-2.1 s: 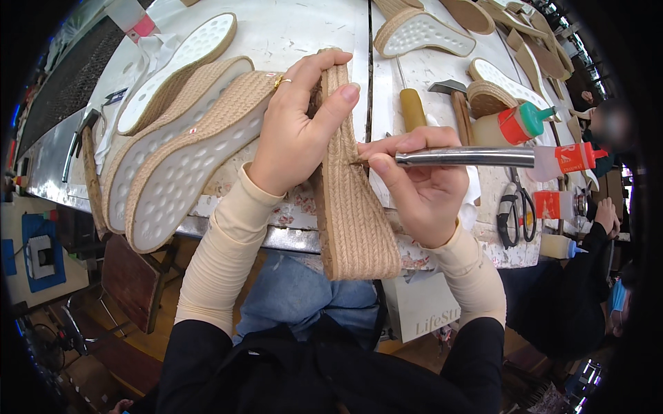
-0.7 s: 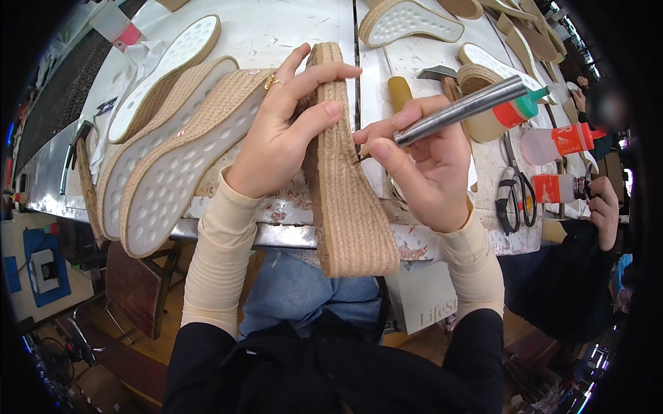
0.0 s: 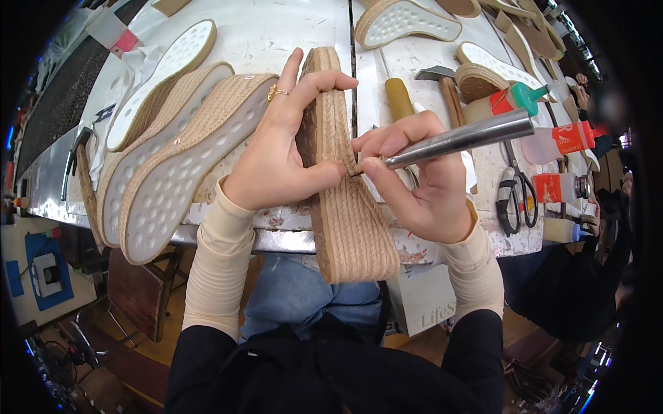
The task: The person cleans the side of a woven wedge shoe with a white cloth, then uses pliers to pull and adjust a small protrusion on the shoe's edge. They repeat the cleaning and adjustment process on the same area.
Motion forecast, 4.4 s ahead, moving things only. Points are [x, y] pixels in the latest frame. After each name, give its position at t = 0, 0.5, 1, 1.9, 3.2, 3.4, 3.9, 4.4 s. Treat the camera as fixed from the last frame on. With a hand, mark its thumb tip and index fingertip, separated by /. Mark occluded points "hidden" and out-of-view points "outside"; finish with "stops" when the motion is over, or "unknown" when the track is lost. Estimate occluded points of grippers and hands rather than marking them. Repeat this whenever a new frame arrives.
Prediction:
woven wedge sole: [340, 178] [337, 175] [339, 176] [337, 177] [327, 181] stops
metal-handled awl: [448, 143] [448, 158] [445, 116] [438, 167] [429, 100] [416, 109] stops
left hand: [334, 163]/[348, 91] [336, 165]/[348, 90] [330, 164]/[344, 86] [330, 157]/[345, 89] [319, 171]/[334, 92] [316, 176]/[334, 107] stops
right hand: [370, 162]/[385, 148] [365, 172]/[378, 163] [375, 154]/[383, 138] [359, 167]/[371, 158] [362, 140]/[375, 109] [351, 157]/[363, 128] [350, 155]/[362, 126] [348, 158]/[361, 133]

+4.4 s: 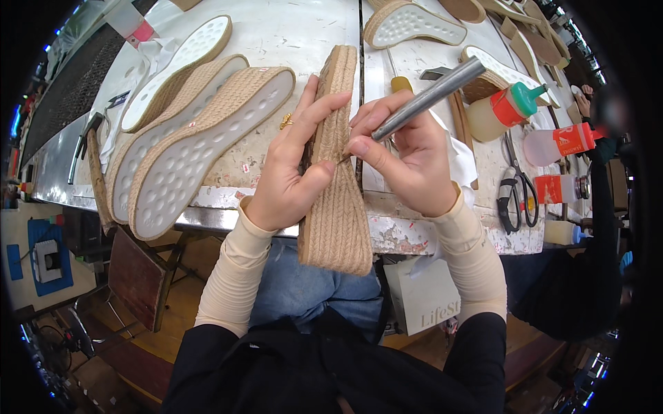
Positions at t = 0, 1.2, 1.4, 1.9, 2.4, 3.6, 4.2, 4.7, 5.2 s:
woven wedge sole: [335, 169] [337, 166] [337, 165] [337, 164] [338, 166] [338, 165] [322, 166] [303, 186] [236, 244]
metal-handled awl: [417, 106] [430, 106] [439, 110] [434, 124] [407, 94] [431, 118] [397, 74] [384, 86] [384, 86]
left hand: [324, 165]/[342, 101] [328, 163]/[347, 101] [328, 164]/[344, 100] [329, 161]/[343, 99] [328, 162]/[342, 98] [328, 159]/[342, 97] [322, 93]/[303, 56] [290, 120]/[256, 73] [147, 221]/[132, 149]
right hand: [355, 146]/[367, 123] [359, 138]/[372, 114] [367, 135]/[381, 113] [357, 148]/[370, 128] [361, 130]/[373, 103] [355, 144]/[372, 122] [405, 110]/[410, 92] [388, 118]/[392, 118] [400, 163]/[407, 157]

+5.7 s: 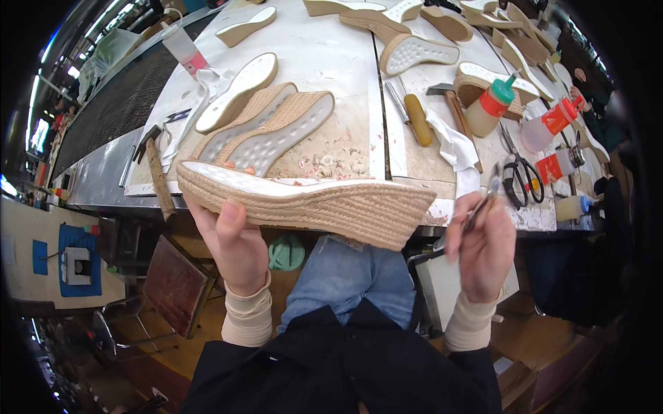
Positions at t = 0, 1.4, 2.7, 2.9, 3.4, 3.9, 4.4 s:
woven wedge sole: [309, 205] [343, 212] [343, 206] stops
small metal pliers: [483, 202] [366, 246] [362, 241] [362, 241] [341, 253] [357, 241] [353, 240]
left hand: [234, 202]/[199, 162] [287, 211]/[243, 180] stops
right hand: [490, 208]/[470, 223] [379, 231]/[367, 258] [376, 231]/[362, 256] [375, 231]/[362, 256] [352, 259]/[342, 275] [372, 236]/[356, 257] [359, 242]/[350, 258]

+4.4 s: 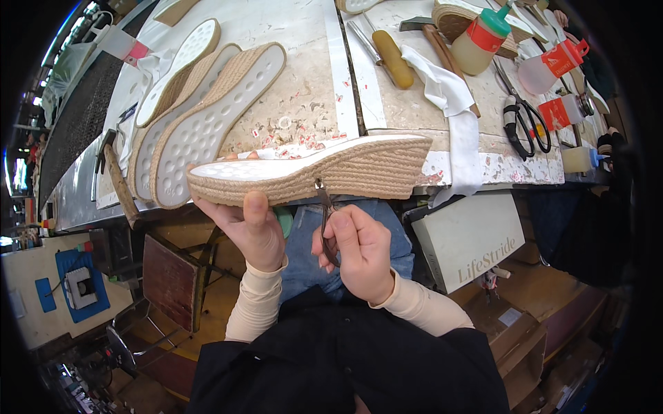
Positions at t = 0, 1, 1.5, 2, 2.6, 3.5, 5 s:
small metal pliers: [326, 217] [327, 217] [302, 247] [335, 214] [306, 246] [339, 213] [333, 214]
left hand: [246, 192]/[197, 166] [254, 190]/[198, 165] [260, 190]/[199, 167] [260, 191]/[199, 169] [254, 191]/[199, 166] [260, 191]/[198, 167] [267, 199]/[199, 171]
right hand: [336, 217]/[328, 236] [348, 210]/[330, 234] [325, 243]/[319, 262] [354, 208]/[336, 231] [321, 249]/[317, 263] [353, 200]/[343, 232] [340, 216]/[337, 233]

